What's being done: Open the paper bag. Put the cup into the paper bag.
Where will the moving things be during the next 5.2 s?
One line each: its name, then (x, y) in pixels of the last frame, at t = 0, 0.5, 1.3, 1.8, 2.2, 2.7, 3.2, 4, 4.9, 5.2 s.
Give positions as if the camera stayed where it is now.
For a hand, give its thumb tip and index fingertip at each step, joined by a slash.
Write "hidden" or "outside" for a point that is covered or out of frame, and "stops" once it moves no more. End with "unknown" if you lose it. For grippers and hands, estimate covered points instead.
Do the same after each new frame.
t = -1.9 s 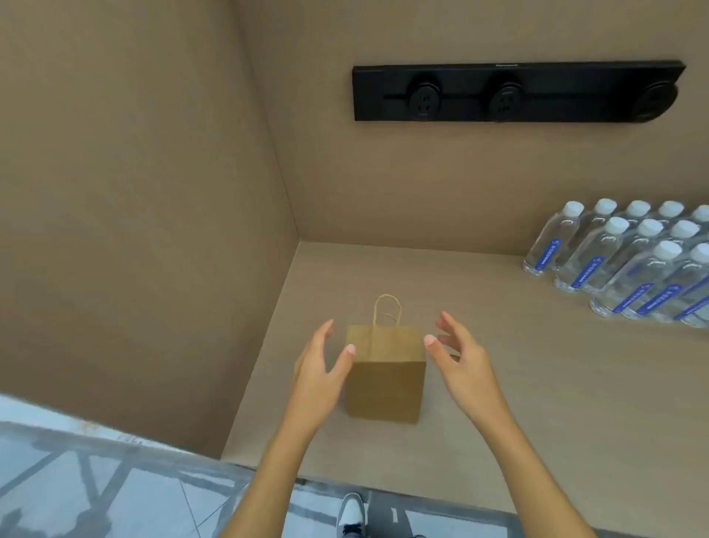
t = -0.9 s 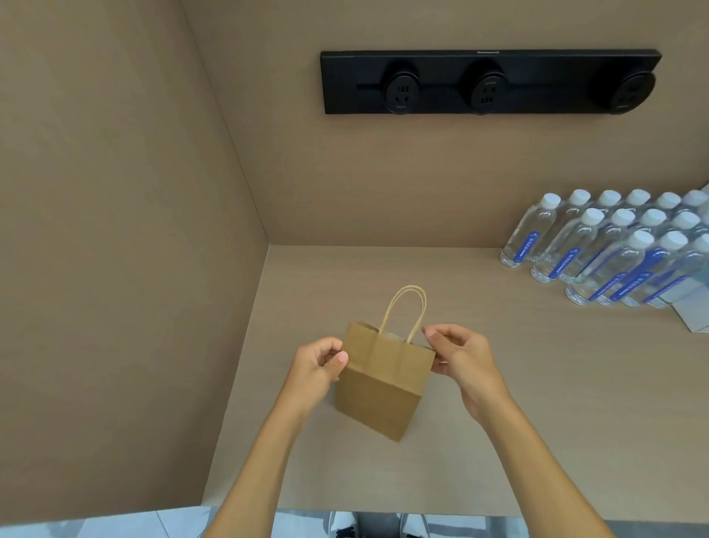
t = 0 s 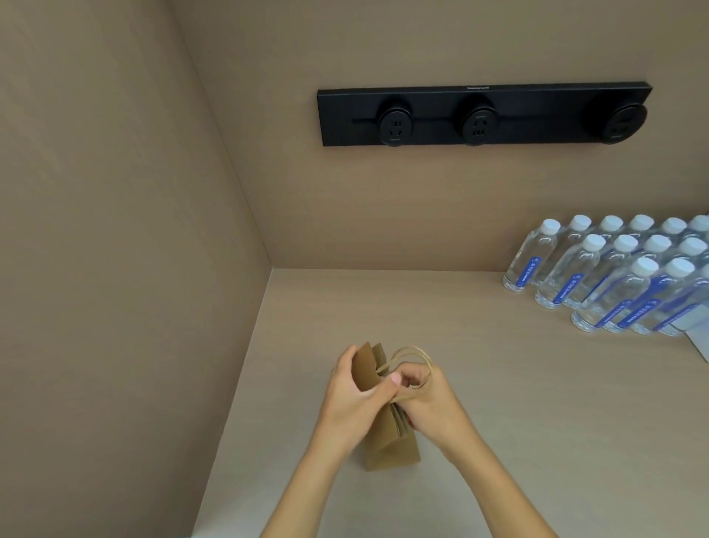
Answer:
brown paper bag: (387, 413) (388, 413) (390, 417) (387, 409) (379, 407) (378, 411) (381, 401) (383, 405) (370, 389) (375, 389)
left hand: (397, 377)/(359, 345) (356, 397)/(354, 411) (323, 408)/(323, 408) (320, 411)/(343, 381) (323, 396)/(333, 375) (333, 390)/(328, 358) (370, 440)/(389, 409) (333, 416)/(353, 369) (341, 428)/(350, 351) (350, 423)/(354, 344)
right hand: (388, 387)/(401, 404) (387, 393)/(420, 412) (445, 398)/(432, 401) (448, 398)/(431, 397) (436, 400)/(418, 387) (415, 420)/(411, 353) (393, 431)/(403, 406) (409, 390)/(410, 394) (381, 389)/(355, 392) (405, 372)/(398, 383)

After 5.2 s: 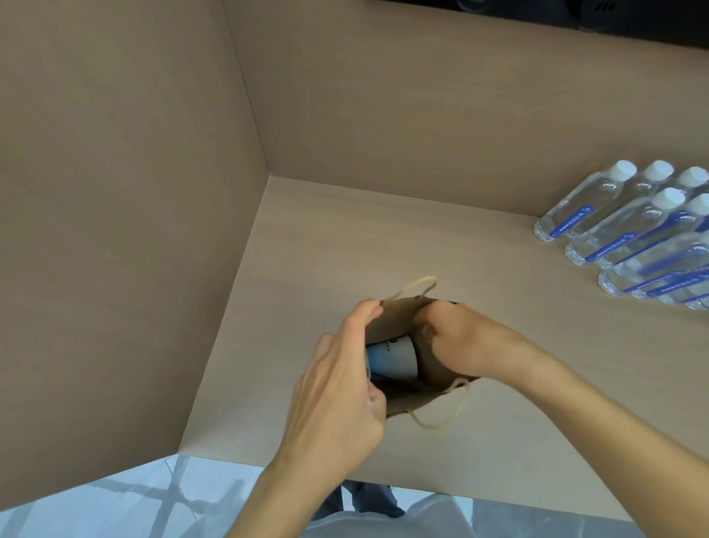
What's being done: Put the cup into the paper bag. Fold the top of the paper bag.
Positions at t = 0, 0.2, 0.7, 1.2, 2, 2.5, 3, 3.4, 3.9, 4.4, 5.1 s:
brown paper bag: (410, 357) (419, 353) (424, 342) (425, 338) (428, 334) (423, 332) (429, 343) (426, 336) (428, 335) (426, 328) (422, 332)
white and blue paper cup: (391, 358) (391, 358) (398, 352) (391, 349) (396, 343) (405, 339) stops
thin black straw: hidden hidden hidden hidden hidden hidden (428, 322) (407, 346) (409, 341) (415, 330) (415, 330)
left hand: (369, 386)/(386, 297) (370, 387)/(390, 300) (377, 378)/(406, 290) (372, 368)/(407, 288) (378, 364)/(412, 287) (378, 366)/(412, 284) (383, 364)/(415, 285) (378, 363)/(411, 283) (378, 366)/(412, 285) (376, 358)/(413, 279) (395, 343)/(392, 276)
right hand: (432, 329)/(418, 337) (430, 325)/(415, 334) (402, 339)/(411, 344) (397, 342)/(394, 342) (396, 353)/(391, 358) (404, 343)/(414, 348) (447, 283)/(447, 289) (420, 309)/(402, 307) (423, 299)/(416, 304) (485, 270)/(440, 271) (447, 390)/(459, 284)

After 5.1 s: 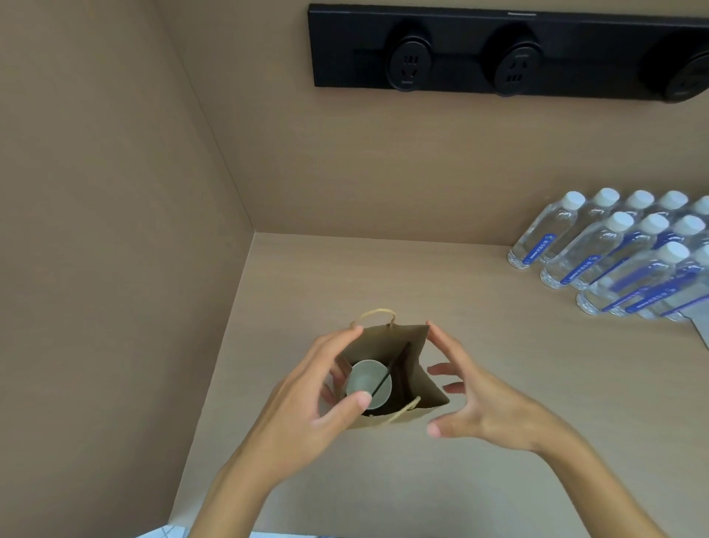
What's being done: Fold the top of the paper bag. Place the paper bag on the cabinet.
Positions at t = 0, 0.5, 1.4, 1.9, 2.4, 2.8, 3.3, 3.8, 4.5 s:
brown paper bag: (391, 375) (381, 388) (374, 389) (368, 394) (366, 396) (377, 408) outside outside hidden
left hand: (364, 389)/(356, 325) (358, 396)/(339, 330) (328, 360)/(339, 355) (340, 381)/(343, 363) (330, 382)/(317, 395) (341, 379)/(338, 384) (581, 502)/(604, 511) outside outside
right hand: (422, 431)/(425, 324) (412, 388)/(407, 351) (400, 377)/(402, 357) (397, 381)/(394, 367) (397, 384)/(405, 390) (416, 399)/(416, 400) outside outside unknown

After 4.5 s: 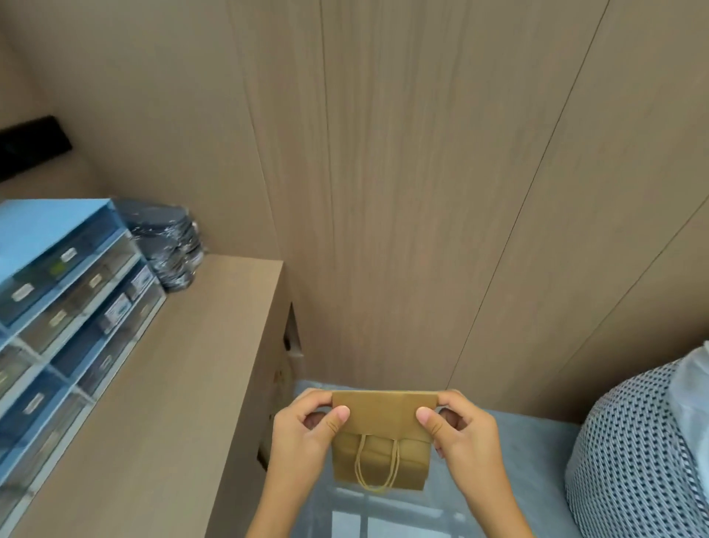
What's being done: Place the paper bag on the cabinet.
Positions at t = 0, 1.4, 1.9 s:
brown paper bag: (382, 438) (178, 309) (182, 309)
left hand: (345, 412)/(346, 409) (155, 325)/(155, 320) (163, 326)/(163, 322)
right hand: (418, 412)/(415, 410) (185, 287)/(177, 289) (185, 291)/(180, 292)

